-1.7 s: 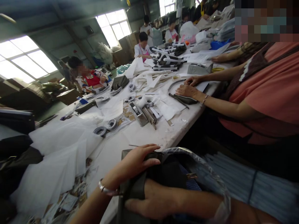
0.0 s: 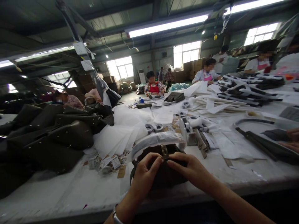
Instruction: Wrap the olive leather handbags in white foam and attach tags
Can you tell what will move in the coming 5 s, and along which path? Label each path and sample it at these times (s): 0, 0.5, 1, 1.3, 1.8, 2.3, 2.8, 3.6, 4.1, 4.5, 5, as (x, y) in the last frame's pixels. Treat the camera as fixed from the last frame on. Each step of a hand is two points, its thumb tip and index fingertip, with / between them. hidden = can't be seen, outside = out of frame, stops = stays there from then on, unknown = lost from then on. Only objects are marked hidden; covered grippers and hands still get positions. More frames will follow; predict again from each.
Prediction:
olive leather handbag with plastic-wrapped handle: (160, 171) (159, 172) (160, 173) (159, 175) (161, 174) (162, 174) (160, 176) (160, 176) (162, 176) (164, 177) (165, 175)
left hand: (161, 158)/(162, 158) (163, 152)/(160, 144) (160, 152)/(162, 146) (164, 152)/(168, 149) (170, 157)/(170, 160) (166, 148)/(166, 146) (168, 155)/(168, 152) (165, 151)/(164, 153) (161, 153)/(163, 152) (165, 164)/(169, 159) (166, 164)/(170, 162)
right hand: (168, 162)/(163, 159) (167, 162)/(161, 157) (167, 164)/(161, 159) (166, 166)/(161, 163) (168, 165)/(162, 163) (172, 165)/(166, 160) (170, 165)/(167, 162) (170, 165)/(167, 161) (170, 162)/(166, 161) (171, 162)/(165, 157) (170, 168)/(167, 158)

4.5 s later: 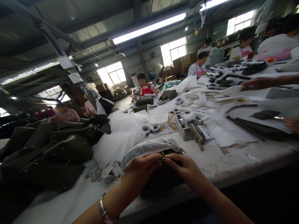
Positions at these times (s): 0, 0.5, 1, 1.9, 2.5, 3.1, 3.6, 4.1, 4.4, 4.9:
left hand: (160, 164)/(163, 159) (161, 164)/(165, 162) (160, 165)/(164, 164) (162, 161)/(163, 159) (163, 167)/(166, 161) (162, 161)/(164, 161) (161, 161)/(164, 160) (163, 163)/(165, 161) (163, 164)/(165, 164) (160, 158)/(163, 154)
right hand: (165, 161)/(159, 157) (165, 167)/(161, 158) (167, 167)/(162, 159) stops

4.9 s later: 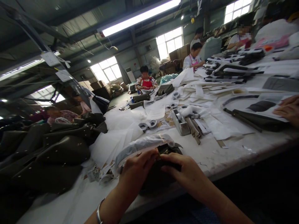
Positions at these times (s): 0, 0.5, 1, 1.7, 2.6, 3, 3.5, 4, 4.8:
left hand: (154, 156)/(157, 152) (158, 159)/(158, 150) (159, 160)/(158, 154) (161, 163)/(159, 153) (155, 165)/(159, 161) (155, 164)/(159, 158) (155, 160)/(159, 156) (156, 160)/(157, 146) (153, 158)/(152, 151)

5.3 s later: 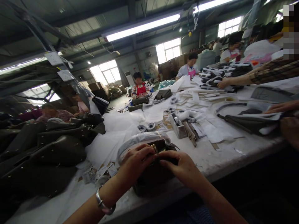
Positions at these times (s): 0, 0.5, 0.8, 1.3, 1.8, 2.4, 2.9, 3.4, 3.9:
olive leather handbag with plastic-wrapped handle: (153, 173) (154, 174) (151, 173) (152, 163) (150, 169) (161, 182) (172, 168) (166, 155) (159, 162)
left hand: (155, 156)/(155, 156) (156, 152)/(156, 154) (160, 150)/(159, 151) (152, 185)/(152, 187) outside (125, 181)/(126, 173) (151, 170)/(159, 167) (140, 169)/(137, 160) (138, 172)/(134, 164)
right hand: (161, 162)/(157, 156) (161, 165)/(157, 160) (160, 165)/(156, 159) (161, 160)/(158, 151) (162, 161)/(160, 150) (185, 180)/(183, 174) unknown

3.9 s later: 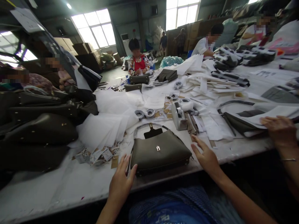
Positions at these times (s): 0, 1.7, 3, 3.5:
white foam sheet: (154, 98) (155, 93) (153, 151) (154, 146)
right hand: (190, 143)/(189, 135) (160, 104)/(156, 103) (161, 156)/(155, 148) (162, 156)/(156, 147)

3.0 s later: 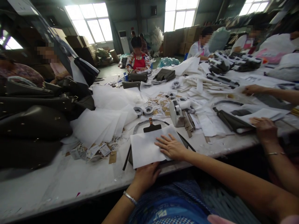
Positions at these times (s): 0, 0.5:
white foam sheet: (152, 147) (154, 141)
left hand: (159, 170)/(160, 161) (168, 158)/(168, 157)

